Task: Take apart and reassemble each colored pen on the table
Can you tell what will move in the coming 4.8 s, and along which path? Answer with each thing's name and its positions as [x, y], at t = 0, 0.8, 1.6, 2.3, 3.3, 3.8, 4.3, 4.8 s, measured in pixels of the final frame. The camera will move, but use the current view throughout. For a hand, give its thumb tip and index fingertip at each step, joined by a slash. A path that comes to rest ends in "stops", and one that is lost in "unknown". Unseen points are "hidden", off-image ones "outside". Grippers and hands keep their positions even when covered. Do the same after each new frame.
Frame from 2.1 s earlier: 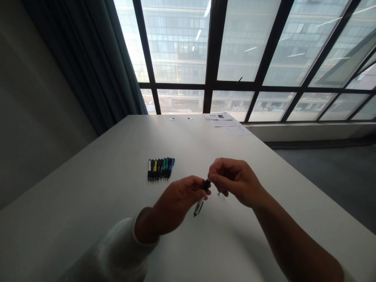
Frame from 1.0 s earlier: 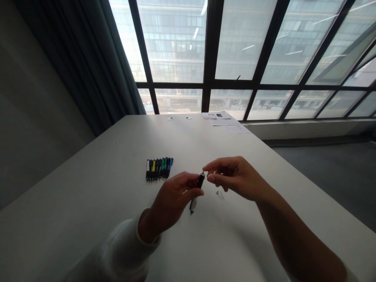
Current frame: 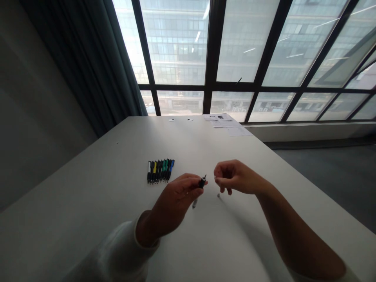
white pen with black grip: [199, 192] [199, 194] [200, 193] [201, 187] [202, 186] [201, 188] [200, 186] [199, 183]
silver cone tip of white pen: [219, 195] [219, 195] [218, 184] [218, 173] [214, 178] [211, 184] stops
left hand: [202, 189]/[208, 183] [205, 193]/[212, 187] [204, 190]/[211, 185] [203, 190]/[206, 187] [204, 190]/[208, 185] [203, 191]/[208, 186] [197, 189]/[204, 181] [195, 186]/[201, 179]
right hand: [215, 185]/[218, 184] [212, 182]/[211, 179] [218, 203]/[214, 196] [220, 180]/[218, 168] [216, 185]/[211, 176] [208, 185]/[211, 185] [206, 192]/[214, 196] [203, 190]/[210, 190]

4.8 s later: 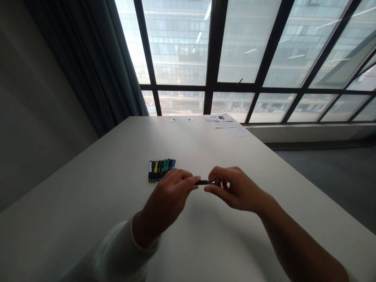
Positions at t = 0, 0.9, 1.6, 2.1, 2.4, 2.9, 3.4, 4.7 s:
white pen with black grip: [201, 183] [192, 171] [190, 189] [191, 193] [186, 180] [189, 176] [226, 166] [229, 165]
left hand: [196, 186]/[203, 179] [192, 201]/[204, 191] [187, 183]/[183, 149] [190, 186]/[189, 160] [185, 173]/[180, 149] [184, 167]/[179, 156] [193, 190]/[195, 183] [194, 194]/[196, 196]
right hand: [205, 189]/[212, 190] [191, 207]/[198, 222] [183, 236]/[197, 243] [185, 241]/[197, 248] [185, 216]/[192, 212] [193, 191]/[195, 189] [228, 173]/[227, 173] [232, 168]/[231, 171]

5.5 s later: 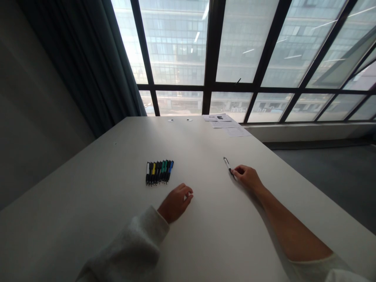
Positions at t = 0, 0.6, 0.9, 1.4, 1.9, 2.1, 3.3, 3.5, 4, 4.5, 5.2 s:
blue pen with black grip: [170, 171] [172, 171] [173, 171] [172, 172] [173, 171] [173, 171] [187, 175] [196, 172] [189, 138] hidden hidden
silver cone tip of blue pen: hidden hidden hidden hidden hidden hidden hidden hidden hidden [137, 158] [147, 163]
left hand: [190, 194]/[190, 194] [170, 180]/[167, 180] [169, 179]/[166, 175] [170, 179]/[167, 179] [174, 174]/[171, 168] [175, 176]/[174, 166] [180, 178]/[180, 177] [188, 175]/[190, 173] [157, 148]/[149, 134] [138, 155]/[135, 156] [145, 159]/[148, 162]
right hand: [233, 170]/[235, 173] [232, 171]/[234, 173] [232, 171]/[234, 173] [232, 172]/[233, 174] [232, 172]/[233, 174] [232, 172]/[233, 174] [224, 171]/[225, 171] [219, 170]/[217, 166] [239, 151]/[247, 141] [260, 160]/[275, 149] [272, 154]/[272, 149]

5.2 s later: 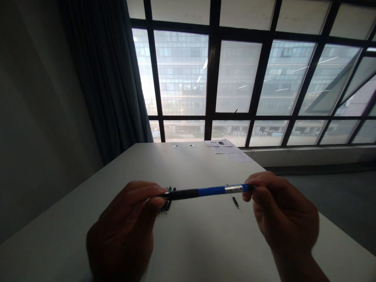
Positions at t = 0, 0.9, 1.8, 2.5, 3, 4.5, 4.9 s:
blue pen with black grip: [204, 192] [207, 196] [206, 205] [205, 209] [185, 200] [207, 207] [206, 205]
silver cone tip of blue pen: [164, 197] [168, 202] [167, 209] [166, 213] [149, 188] hidden [213, 204]
left hand: [164, 193]/[164, 196] [162, 196]/[169, 213] [161, 197]/[155, 234] [159, 199]/[156, 239] [139, 183]/[160, 188] [204, 213]/[216, 206] [203, 212]/[217, 201]
right hand: [255, 188]/[253, 185] [255, 186]/[248, 195] [252, 190]/[249, 213] [256, 195]/[253, 225] [218, 216]/[226, 225] [210, 204]/[215, 223] [208, 206]/[208, 206]

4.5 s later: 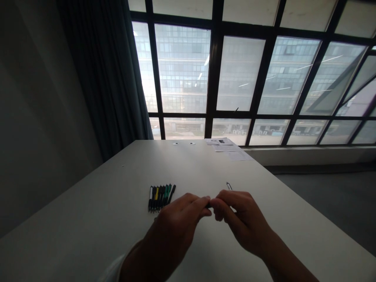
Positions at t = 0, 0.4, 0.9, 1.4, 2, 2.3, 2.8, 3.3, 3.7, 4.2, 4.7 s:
blue pen with black grip: [209, 204] [208, 203] [205, 203] [203, 203] [201, 206] [203, 205] [201, 204] [196, 204] [195, 200] [199, 204] [208, 215]
silver cone tip of blue pen: hidden [215, 202] [212, 202] [212, 201] [215, 202] [212, 200] [212, 200] [233, 190] hidden hidden hidden
thin dark ink refill: hidden hidden hidden hidden hidden hidden hidden [203, 200] [202, 197] [208, 200] [216, 213]
left hand: [206, 211]/[219, 204] [205, 209]/[219, 199] [207, 210]/[213, 202] [206, 209]/[212, 200] [207, 211]/[212, 204] [207, 209]/[212, 204] [206, 207]/[211, 203] [200, 203]/[204, 206] [200, 199]/[202, 201] [206, 203]/[207, 204] [216, 217]/[215, 215]
right hand: [212, 202]/[217, 220] [210, 204]/[210, 204] [211, 204]/[212, 204] [214, 205]/[210, 200] [215, 206]/[212, 200] [212, 205]/[212, 203] [214, 205]/[210, 199] [233, 190]/[228, 193] [238, 230]/[236, 231] [237, 229]/[235, 227] [227, 219]/[222, 212]

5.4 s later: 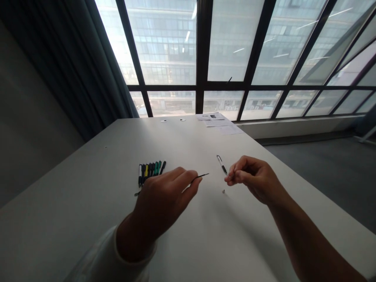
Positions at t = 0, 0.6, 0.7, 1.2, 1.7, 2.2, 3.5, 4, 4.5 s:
blue pen with black grip: [187, 186] [191, 185] [190, 186] [191, 187] [184, 182] [181, 177] [197, 207] [204, 210] [204, 210]
small spring of blue pen: [226, 180] [228, 186] [229, 187] [230, 191] [230, 191] [230, 191] hidden hidden hidden
thin dark ink refill: [203, 175] [207, 178] [206, 178] [206, 179] [194, 176] [200, 164] [211, 193] [216, 202] [216, 202]
left hand: [198, 182]/[197, 181] [202, 184]/[199, 182] [202, 185]/[199, 182] [202, 185]/[199, 182] [193, 181]/[191, 180] [191, 175]/[191, 176] [203, 189]/[199, 185] [208, 193]/[204, 190] [203, 190]/[202, 187]
right hand: [230, 172]/[234, 175] [229, 187]/[228, 186] [229, 188]/[229, 187] [226, 180]/[229, 183] [202, 174]/[200, 171] [215, 161]/[218, 151] [212, 202]/[214, 201] [214, 190]/[219, 191] [211, 185]/[216, 189]

